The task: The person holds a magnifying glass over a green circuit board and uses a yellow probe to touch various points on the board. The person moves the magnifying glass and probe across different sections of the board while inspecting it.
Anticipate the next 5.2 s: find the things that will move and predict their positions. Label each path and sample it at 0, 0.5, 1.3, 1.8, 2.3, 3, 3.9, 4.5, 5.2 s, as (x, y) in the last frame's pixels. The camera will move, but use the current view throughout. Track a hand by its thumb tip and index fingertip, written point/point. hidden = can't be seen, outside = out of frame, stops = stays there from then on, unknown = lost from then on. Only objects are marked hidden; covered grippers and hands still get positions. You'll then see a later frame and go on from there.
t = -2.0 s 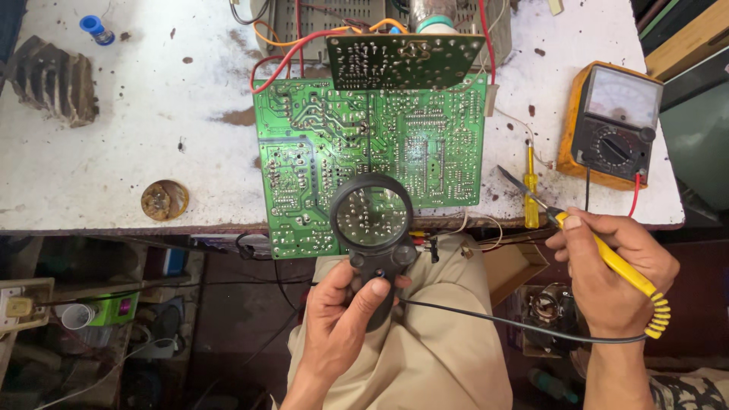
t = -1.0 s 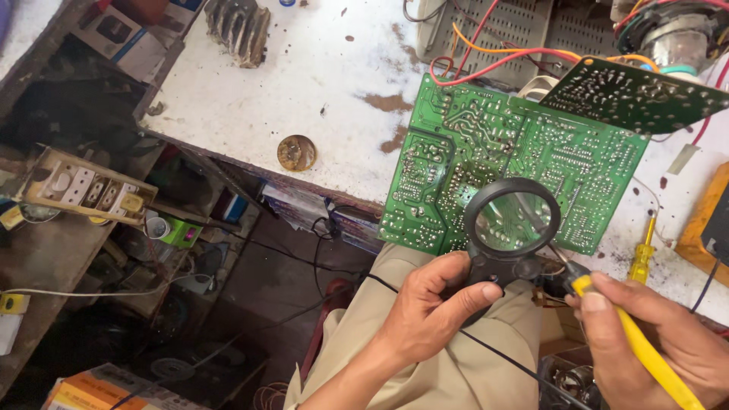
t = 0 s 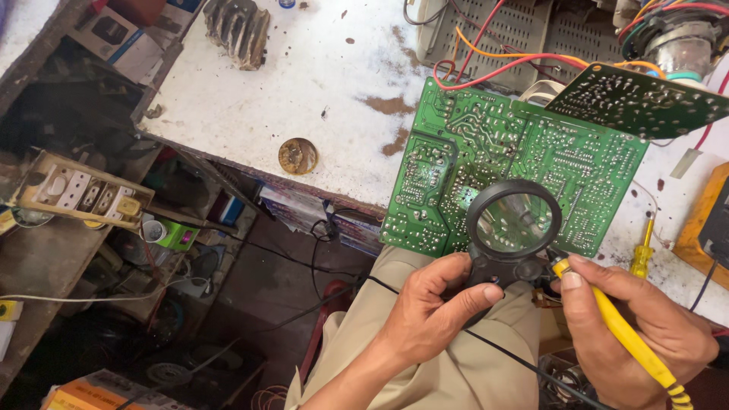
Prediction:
black magnifying glass: (507, 245) (507, 246) (507, 246) (507, 245) (507, 246) (505, 246) (501, 241) (498, 232) (430, 243)
yellow soldering iron probe: (600, 305) (598, 303) (599, 303) (599, 302) (610, 304) (599, 301) (629, 311) (622, 317) (677, 328)
left hand: (495, 292)/(473, 302) (495, 293)/(475, 301) (494, 293)/(471, 302) (495, 293)/(469, 301) (496, 293)/(472, 302) (493, 292)/(467, 302) (491, 287)/(461, 298) (488, 277)/(475, 284) (426, 284)/(439, 261)
right hand: (576, 278)/(583, 261) (580, 277)/(587, 264) (579, 279)/(586, 267) (576, 276)/(584, 262) (577, 296)/(569, 269) (576, 277)/(584, 267) (607, 270)/(605, 268) (604, 290)/(603, 290) (675, 303)/(672, 289)

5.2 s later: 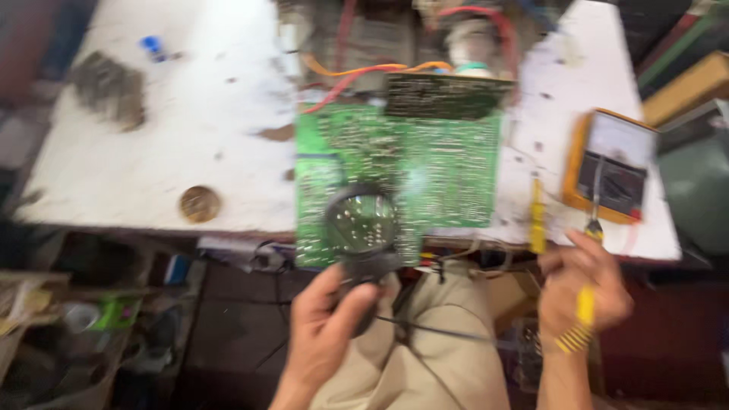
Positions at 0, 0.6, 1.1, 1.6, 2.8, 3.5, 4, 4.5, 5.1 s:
black magnifying glass: (363, 251) (318, 255) (308, 259) (318, 254) (413, 224) stops
yellow soldering iron probe: (590, 262) (546, 261) (478, 219) (478, 220) (552, 265) (505, 253) (507, 251) (571, 257) (581, 255)
small yellow screwdriver: (536, 219) (495, 217) (426, 200) (429, 199) (542, 208) (542, 208) (542, 208) (542, 208) (556, 214)
left hand: (368, 290)/(376, 265) (330, 287)/(337, 271) (319, 291)/(327, 281) (328, 287)/(336, 273) (410, 271)/(409, 260) (413, 270)/(405, 271) (412, 271)/(412, 254) (410, 271)/(411, 246) (411, 272)/(413, 247)
right hand: (582, 241)/(578, 230) (508, 235)/(532, 228) (438, 207)/(461, 204) (443, 206)/(468, 204) (536, 250)/(535, 247) (481, 229)/(483, 230) (483, 228)/(484, 229) (552, 235)/(550, 235) (556, 238)/(564, 233)

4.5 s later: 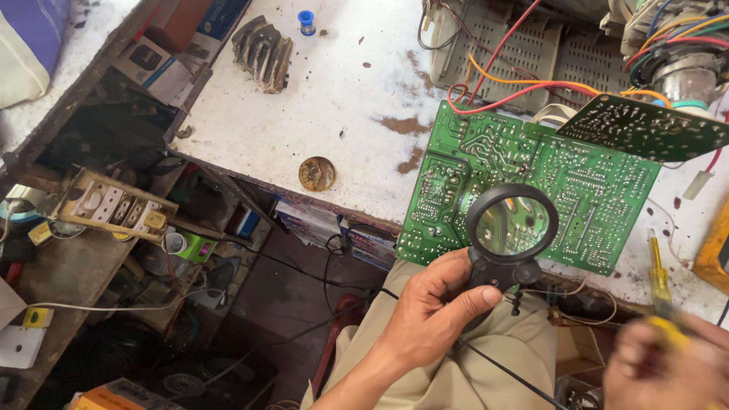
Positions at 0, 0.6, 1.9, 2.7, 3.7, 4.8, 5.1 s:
yellow soldering iron probe: (672, 336) (689, 339) (577, 257) (576, 261) (690, 324) (675, 351) (619, 321)
small yellow screwdriver: (657, 271) (675, 286) (537, 241) (540, 242) (668, 279) (659, 274) (659, 274)
left hand: (494, 296)/(498, 270) (495, 297)/(501, 272) (495, 298)/(500, 275) (495, 298)/(500, 278) (499, 294)/(497, 281) (500, 297)/(474, 304) (497, 298)/(472, 304)
right hand: (655, 305)/(652, 304) (660, 311)/(673, 308) (528, 258)/(567, 257) (517, 261)/(566, 258) (648, 299)/(683, 305) (660, 318)/(637, 308) (607, 308)/(618, 300)

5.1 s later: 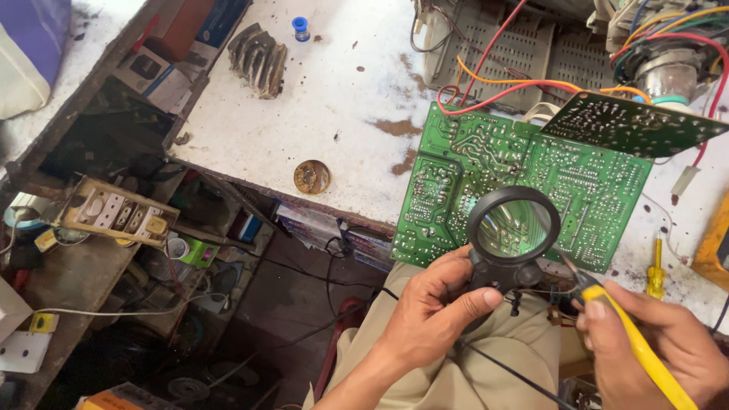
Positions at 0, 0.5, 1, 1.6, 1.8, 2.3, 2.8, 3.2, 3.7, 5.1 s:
yellow soldering iron probe: (618, 319) (595, 306) (594, 303) (592, 302) (593, 300) (606, 299) (604, 298) (608, 298) (598, 300) (590, 303)
right hand: (607, 306)/(618, 298) (576, 276)/(582, 275) (573, 272)/(581, 269) (568, 272)/(579, 263) (570, 273)/(581, 260) (579, 270)/(588, 263) (579, 267)/(587, 259) (586, 266)/(591, 264) (576, 269)/(584, 261) (572, 266)/(573, 270)

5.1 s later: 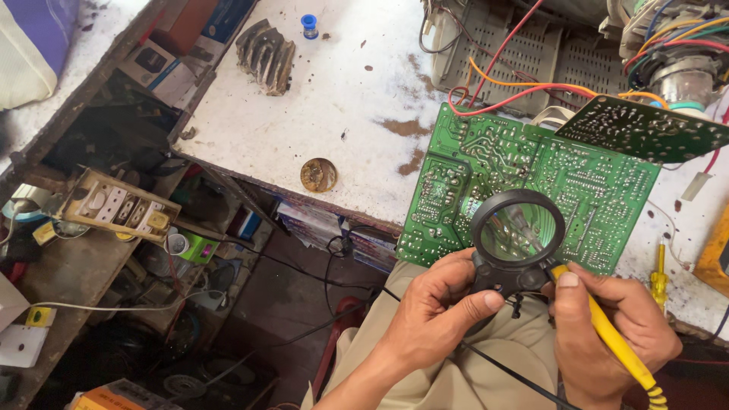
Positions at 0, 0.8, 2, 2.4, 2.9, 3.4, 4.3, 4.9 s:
yellow soldering iron probe: (592, 307) (601, 312) (633, 298) (633, 298) (632, 296) (622, 297) (625, 303) (606, 301)
right hand: (575, 270)/(576, 274) (584, 274)/(581, 285) (604, 261)/(597, 276) (607, 261)/(599, 279) (607, 258)/(599, 276) (596, 262)/(591, 274) (599, 267)/(595, 275) (583, 265)/(584, 269)

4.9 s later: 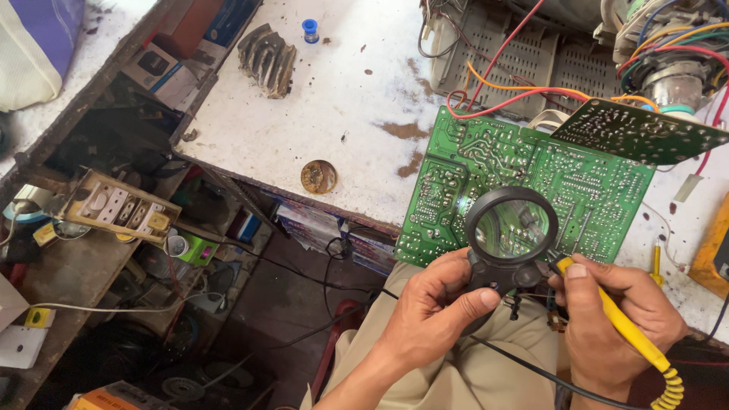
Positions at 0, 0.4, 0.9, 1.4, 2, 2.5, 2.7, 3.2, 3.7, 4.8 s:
yellow soldering iron probe: (603, 302) (608, 305) (593, 302) (592, 301) (593, 302) (591, 301) (593, 301) (598, 306) (615, 310) (596, 309)
right hand: (580, 266)/(580, 271) (586, 269)/(587, 274) (572, 275)/(577, 270) (571, 271)/(578, 269) (571, 272)/(578, 267) (570, 269)/(575, 268) (574, 270)/(580, 267) (579, 272)/(584, 271) (599, 272)/(604, 274) (579, 276)/(579, 281)

